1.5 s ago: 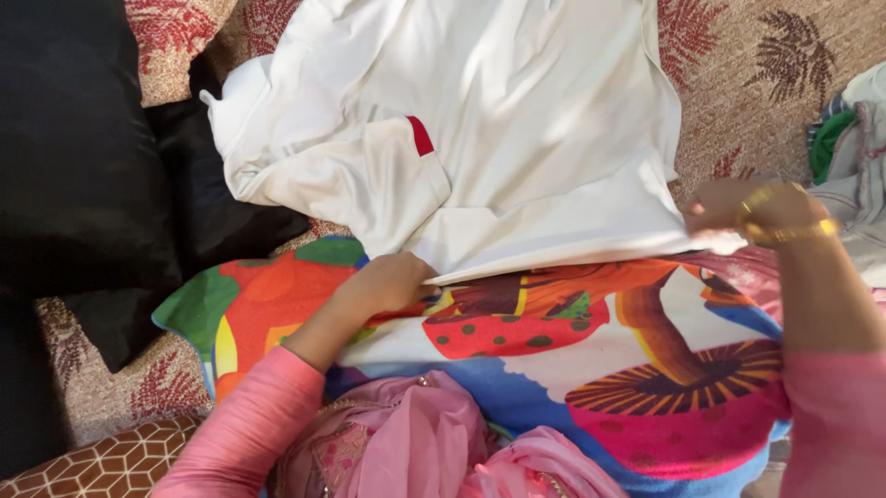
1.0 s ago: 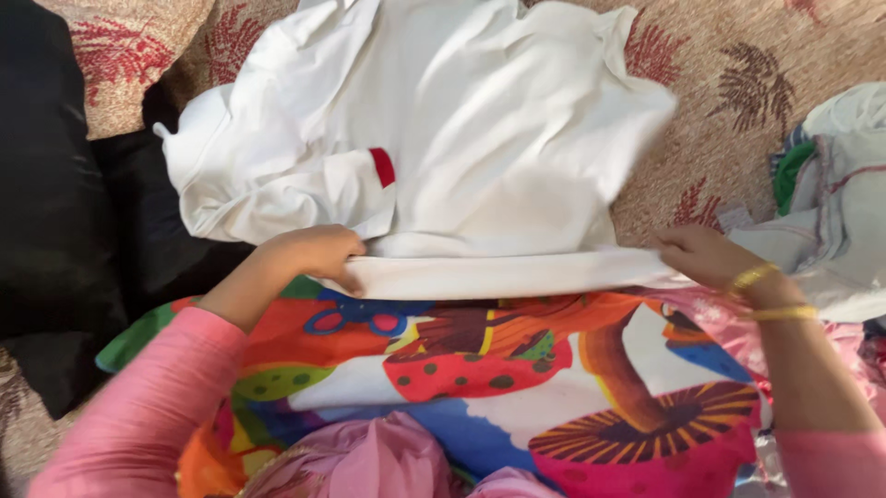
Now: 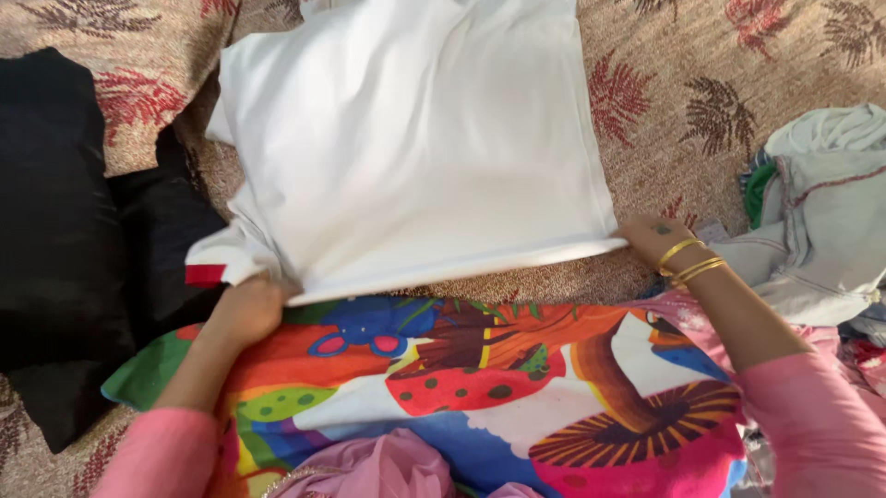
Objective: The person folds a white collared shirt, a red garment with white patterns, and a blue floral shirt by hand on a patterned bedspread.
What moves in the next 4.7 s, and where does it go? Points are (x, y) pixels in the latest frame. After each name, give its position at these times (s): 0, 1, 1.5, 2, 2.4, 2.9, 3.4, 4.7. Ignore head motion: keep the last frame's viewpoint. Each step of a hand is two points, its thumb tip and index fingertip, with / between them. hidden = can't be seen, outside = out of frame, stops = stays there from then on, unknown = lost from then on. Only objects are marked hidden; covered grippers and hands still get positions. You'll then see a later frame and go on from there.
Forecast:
white collared shirt with red trim: (415, 152) (416, 137) (429, 142) (448, 145) (444, 148) (438, 154) (436, 155) (426, 147)
left hand: (273, 295)/(292, 289) (321, 173)/(328, 148) (432, 241)/(450, 216) (231, 186)/(231, 184) (284, 195)/(262, 186) (265, 199)/(254, 205) (255, 190)/(276, 184) (287, 239)/(275, 228)
right hand: (629, 245)/(608, 239) (595, 167)/(613, 160) (627, 164)/(646, 124) (474, 204)/(467, 164) (415, 220)/(409, 183) (405, 210)/(406, 185) (366, 240)/(357, 221) (389, 190)/(396, 138)

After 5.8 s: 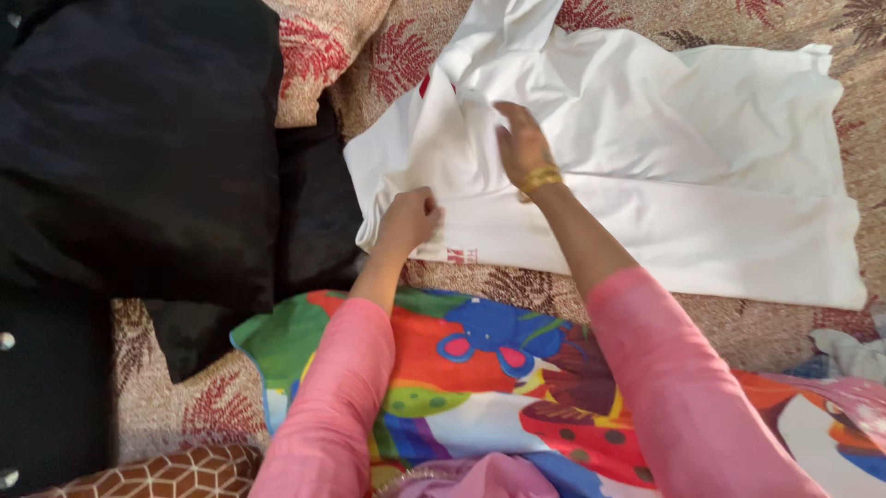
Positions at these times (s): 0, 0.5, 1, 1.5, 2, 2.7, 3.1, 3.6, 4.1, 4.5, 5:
white collared shirt with red trim: (595, 159) (592, 160) (600, 161) (602, 158) (616, 155) (574, 153) (570, 146) (577, 165) (574, 187) (578, 193) (576, 194)
left hand: (443, 210)/(435, 207) (421, 194)/(412, 203) (412, 207)/(409, 196) (407, 210)/(404, 197) (517, 224)/(522, 183) (469, 79)/(455, 53) (525, 8)/outside (496, 27)/(498, 23) (456, 190)/(473, 158) (632, 196)/(640, 157) (575, 143)/(550, 101)
right hand: (501, 131)/(499, 106) (510, 135)/(510, 125) (520, 199)/(536, 208) (533, 231)/(560, 189) (547, 199)/(560, 173) (710, 99)/(739, 72) (777, 31)/outside (837, 70)/(827, 66) (826, 229)/(820, 226) (673, 185)/(687, 144) (805, 162)/(860, 134)

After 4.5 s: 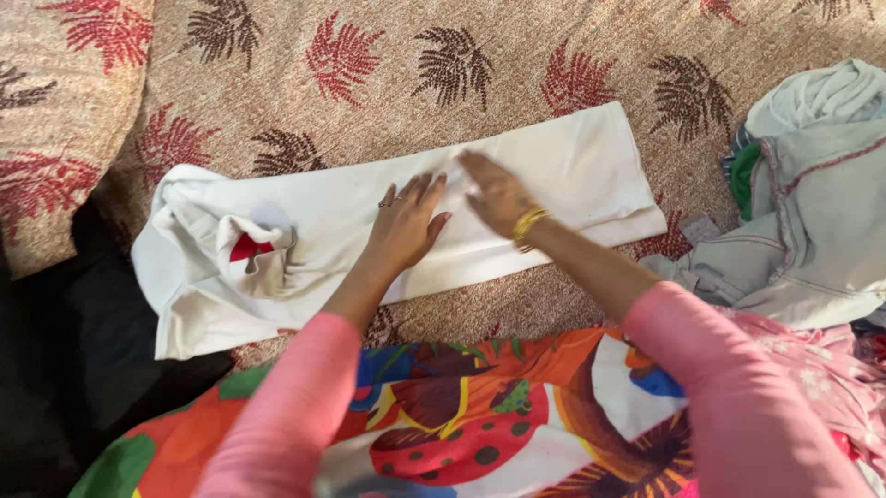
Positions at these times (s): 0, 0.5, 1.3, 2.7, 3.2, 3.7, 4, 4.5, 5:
left hand: (439, 217)/(433, 178) (377, 181)/(339, 149) (185, 291)/(181, 273) (208, 255)/(213, 232) (196, 272)/(198, 260) (198, 254)/(193, 255) (194, 252)/(191, 257) (184, 251)/(179, 254) (346, 267)/(326, 225)
right hand: (476, 191)/(474, 151) (577, 135)/(608, 99) (352, 264)/(338, 232) (300, 301)/(293, 301) (322, 272)/(332, 272) (376, 209)/(385, 193) (328, 239)/(351, 199) (374, 210)/(374, 206) (336, 267)/(329, 224)

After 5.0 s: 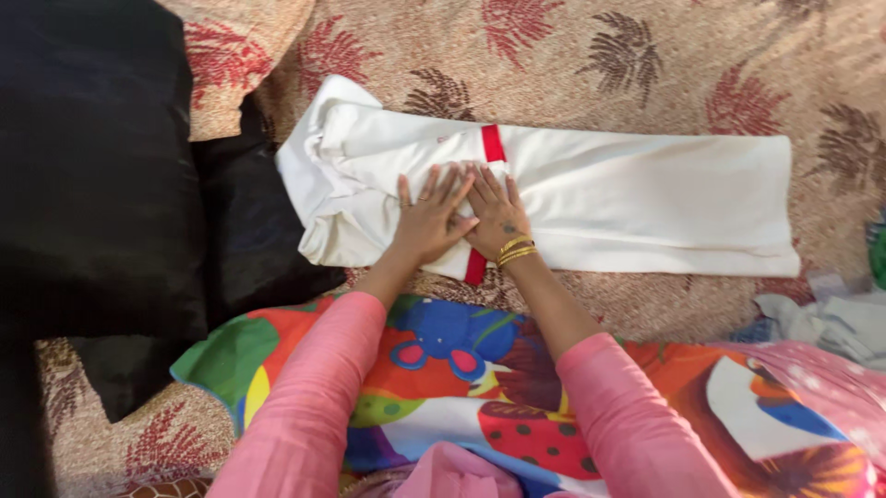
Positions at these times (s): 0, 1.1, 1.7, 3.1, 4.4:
white collared shirt with red trim: (540, 194) (462, 188) (434, 192) (423, 190) (367, 56)
left hand: (478, 218)/(471, 173) (522, 260)/(510, 218) (376, 181)/(366, 159) (434, 273)/(431, 272) (427, 230)/(395, 197)
right hand: (463, 216)/(469, 174) (546, 179)/(569, 148) (455, 266)/(443, 244) (451, 185)/(464, 157) (390, 131)/(360, 93)

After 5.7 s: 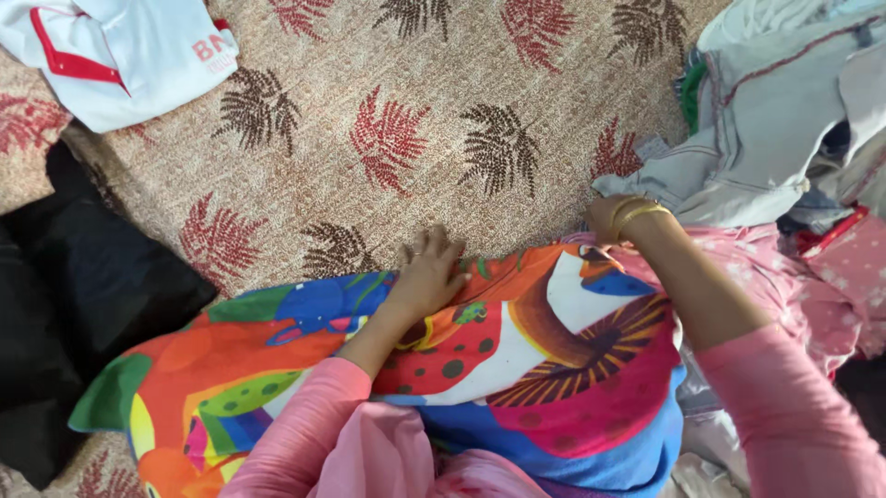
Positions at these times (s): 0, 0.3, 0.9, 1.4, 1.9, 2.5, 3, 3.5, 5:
red garment with white patterns and pink inside: (768, 284) (723, 260) (391, 216) (324, 242) (286, 247) (234, 288) (216, 363) (300, 446) (212, 387)
left hand: (469, 277)/(460, 236) (518, 271)/(504, 237) (298, 225)/(323, 210) (312, 234)/(330, 219) (225, 231)/(259, 204) (175, 272)/(194, 235) (200, 291)/(207, 261) (171, 354)/(186, 315) (239, 331)/(226, 316)
right hand: (598, 251)/(607, 241) (541, 225)/(532, 205) (316, 245)/(296, 212) (358, 251)/(352, 212) (372, 253)/(358, 203) (395, 228)/(405, 203) (394, 233)/(380, 193) (371, 238)/(371, 219) (432, 215)/(419, 179)

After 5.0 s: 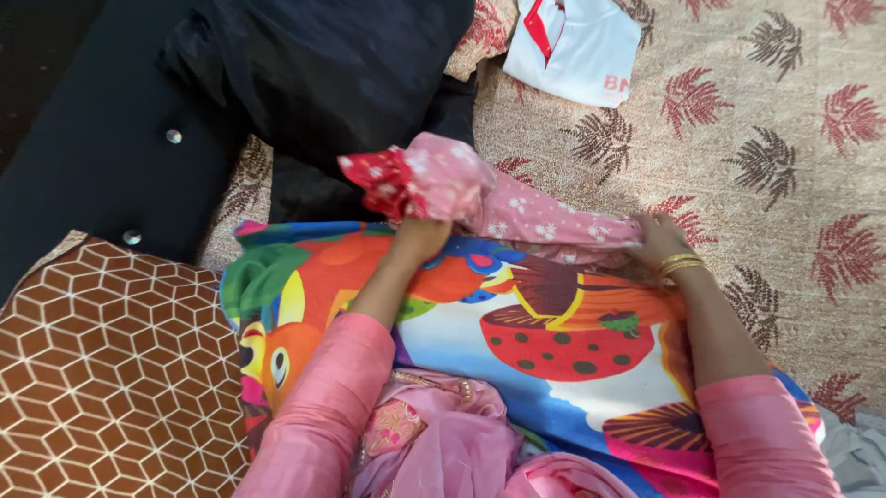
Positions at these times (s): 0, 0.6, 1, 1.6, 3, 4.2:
red garment with white patterns and pink inside: (485, 201) (513, 208) (521, 185) (513, 205) (536, 194) (504, 215)
left hand: (456, 207)/(453, 193) (501, 258)/(496, 222) (446, 179)/(438, 156) (423, 185)/(427, 170) (519, 251)/(502, 181) (431, 188)/(430, 186)
right hand: (622, 250)/(631, 221) (545, 198)/(545, 193) (587, 179)/(567, 169) (597, 183)/(590, 176) (513, 162)/(498, 156) (541, 166)/(525, 160)

